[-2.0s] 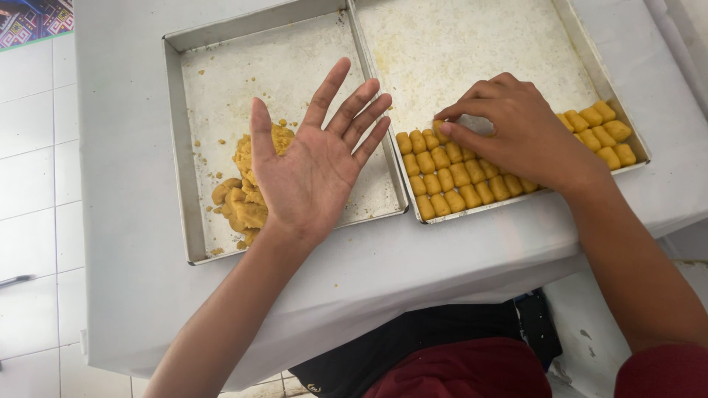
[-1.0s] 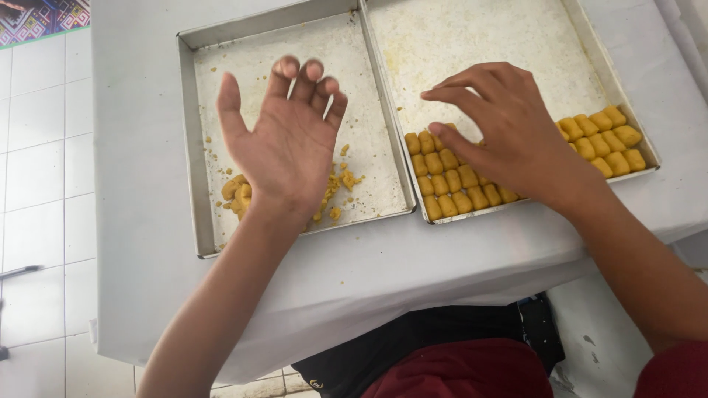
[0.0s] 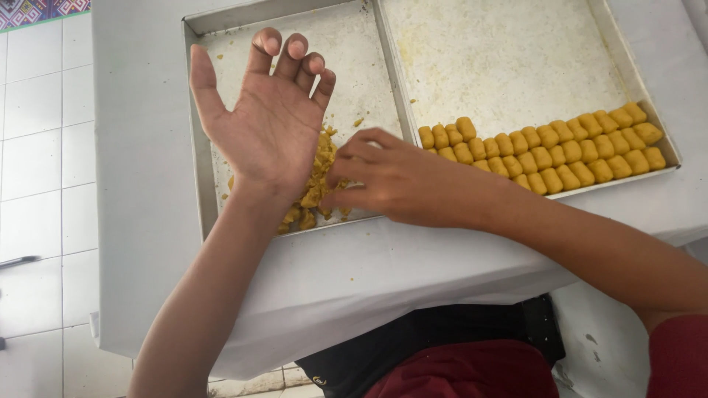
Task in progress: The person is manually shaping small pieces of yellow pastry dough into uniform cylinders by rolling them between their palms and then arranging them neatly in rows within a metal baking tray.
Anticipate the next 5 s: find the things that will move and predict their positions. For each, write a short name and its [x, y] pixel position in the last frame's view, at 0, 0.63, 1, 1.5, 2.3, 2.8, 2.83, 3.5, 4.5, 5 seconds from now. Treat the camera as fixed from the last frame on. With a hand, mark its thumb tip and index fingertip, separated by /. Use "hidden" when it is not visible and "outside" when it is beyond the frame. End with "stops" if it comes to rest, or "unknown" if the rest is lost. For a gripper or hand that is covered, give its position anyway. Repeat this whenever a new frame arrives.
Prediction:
left hand: [192, 50]/[268, 63] [201, 57]/[276, 65] [204, 56]/[281, 70] [207, 58]/[283, 72] [214, 59]/[287, 68] [226, 58]/[294, 70] [227, 58]/[294, 70] [232, 61]/[294, 73] [284, 87]/[375, 72] [242, 82]/[314, 66]
right hand: [360, 197]/[328, 203] [364, 201]/[328, 208] [370, 194]/[355, 199] [355, 208]/[335, 197] [353, 197]/[360, 179] [361, 183]/[369, 172] [362, 185]/[371, 174] [369, 184]/[380, 177] [346, 170]/[343, 152] [377, 124]/[389, 119]

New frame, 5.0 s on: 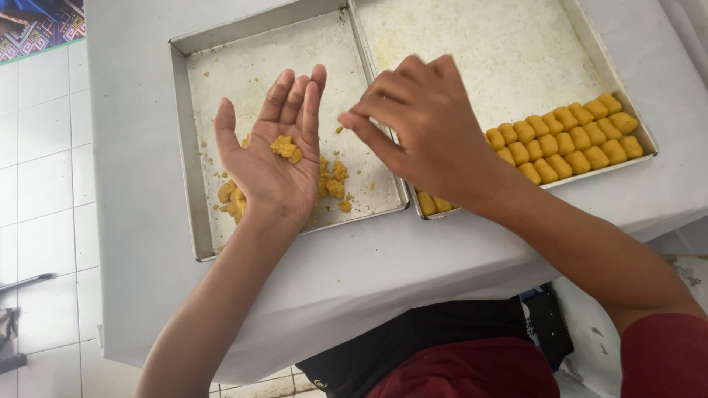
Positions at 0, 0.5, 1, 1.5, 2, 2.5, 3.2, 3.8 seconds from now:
small yellow dough piece: [285, 149] [297, 151] [288, 151] [293, 150] [288, 151] [282, 152] [292, 153] [309, 158]
left hand: [221, 97]/[290, 78] [230, 90]/[298, 77] [216, 98]/[279, 90] [223, 97]/[290, 76] [250, 107]/[324, 95] [207, 107]/[266, 99] [209, 105]/[280, 97] [240, 106]/[307, 95]
right hand: [351, 129]/[364, 124] [365, 182]/[337, 170] [367, 158]/[338, 163] [328, 175]/[327, 160] [325, 187]/[304, 165] [349, 128]/[336, 105] [358, 176]/[353, 179] [334, 149]/[333, 134]

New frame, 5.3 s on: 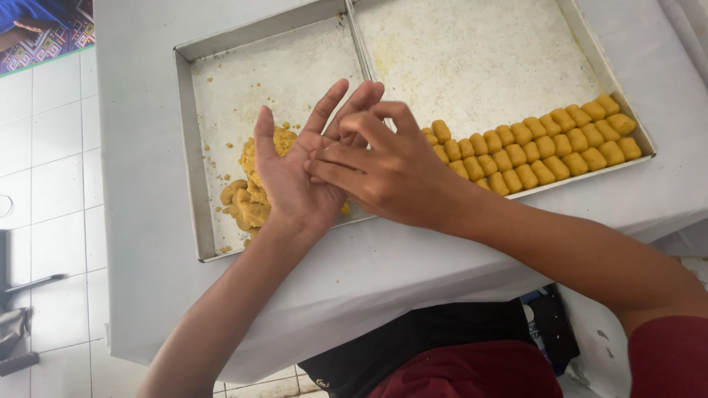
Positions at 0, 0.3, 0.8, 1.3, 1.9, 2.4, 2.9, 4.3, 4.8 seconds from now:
left hand: [260, 107]/[345, 83] [239, 100]/[331, 62] [268, 97]/[374, 72] [273, 97]/[358, 68] [260, 98]/[306, 50] [266, 98]/[312, 52] [270, 103]/[314, 53] [288, 106]/[334, 65] [288, 103]/[337, 65]
right hand: [324, 180]/[317, 167] [307, 245]/[280, 171] [309, 235]/[286, 158] [319, 232]/[295, 145] [328, 250]/[295, 170] [325, 269]/[289, 190] [319, 263]/[286, 184] [317, 224]/[303, 128] [330, 259]/[282, 175]

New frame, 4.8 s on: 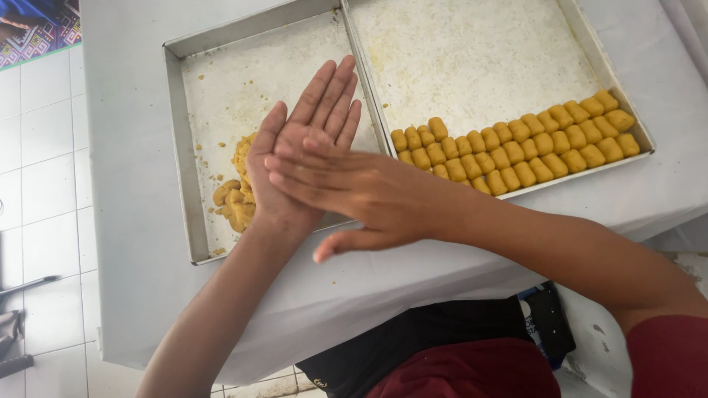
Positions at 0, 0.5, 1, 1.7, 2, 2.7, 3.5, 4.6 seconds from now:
small yellow dough piece: hidden hidden [298, 127] [301, 156] [308, 157] [312, 137] hidden [290, 112]
left hand: [281, 103]/[331, 64] [281, 104]/[331, 65] [278, 107]/[326, 66] [279, 103]/[334, 64] [286, 111]/[347, 84] [285, 96]/[341, 64] [268, 82]/[318, 41] [265, 86]/[318, 43]
right hand: [325, 262]/[276, 176] [322, 231]/[288, 146] [315, 212]/[298, 120] [326, 172]/[290, 131] [332, 159]/[296, 144] [317, 156]/[299, 104] [305, 197]/[282, 106] [315, 206]/[294, 115]

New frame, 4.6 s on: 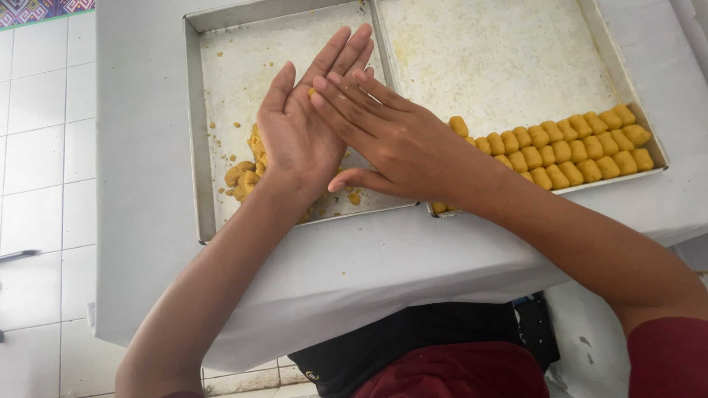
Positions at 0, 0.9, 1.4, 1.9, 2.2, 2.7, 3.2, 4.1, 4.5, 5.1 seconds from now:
small yellow dough piece: [314, 95] [325, 108] [331, 115] [338, 119] [338, 120] [337, 112] [335, 103] [341, 122] [343, 131] [348, 132]
left hand: [290, 66]/[348, 28] [294, 66]/[353, 27] [306, 70]/[365, 48] [310, 66]/[373, 53] [310, 69]/[373, 55] [306, 68]/[367, 39] [300, 70]/[361, 43] [310, 82]/[365, 54] [323, 84]/[382, 69] [326, 79]/[385, 75]
right hand: [331, 193]/[318, 99] [340, 190]/[310, 119] [346, 135]/[320, 96] [351, 135]/[336, 103] [347, 137]/[339, 103] [342, 197]/[314, 111] [339, 177]/[329, 77] [344, 183]/[323, 113] [358, 155]/[330, 99] [362, 152]/[335, 108]

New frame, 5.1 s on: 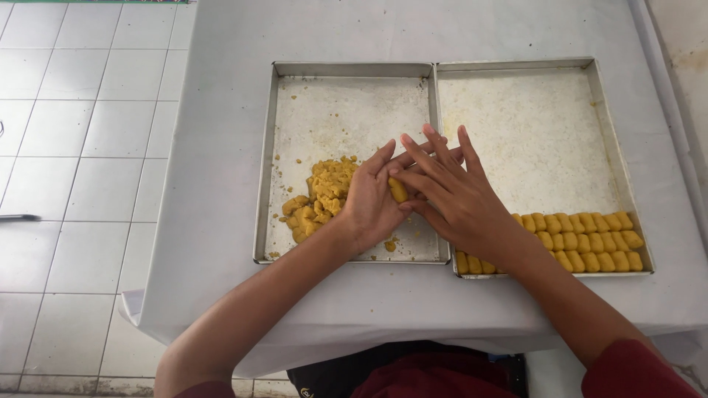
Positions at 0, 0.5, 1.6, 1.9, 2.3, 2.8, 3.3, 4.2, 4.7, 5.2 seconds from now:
left hand: [388, 143]/[435, 147] [389, 140]/[439, 146] [381, 138]/[438, 148] [380, 137]/[438, 143] stops
right hand: [406, 207]/[393, 170] [404, 206]/[393, 174] [407, 210]/[402, 180] [404, 212]/[397, 173] [403, 212]/[392, 169] [401, 212]/[408, 152] [400, 213]/[408, 153] [405, 213]/[397, 177] [407, 211]/[401, 181] [408, 210]/[405, 183]

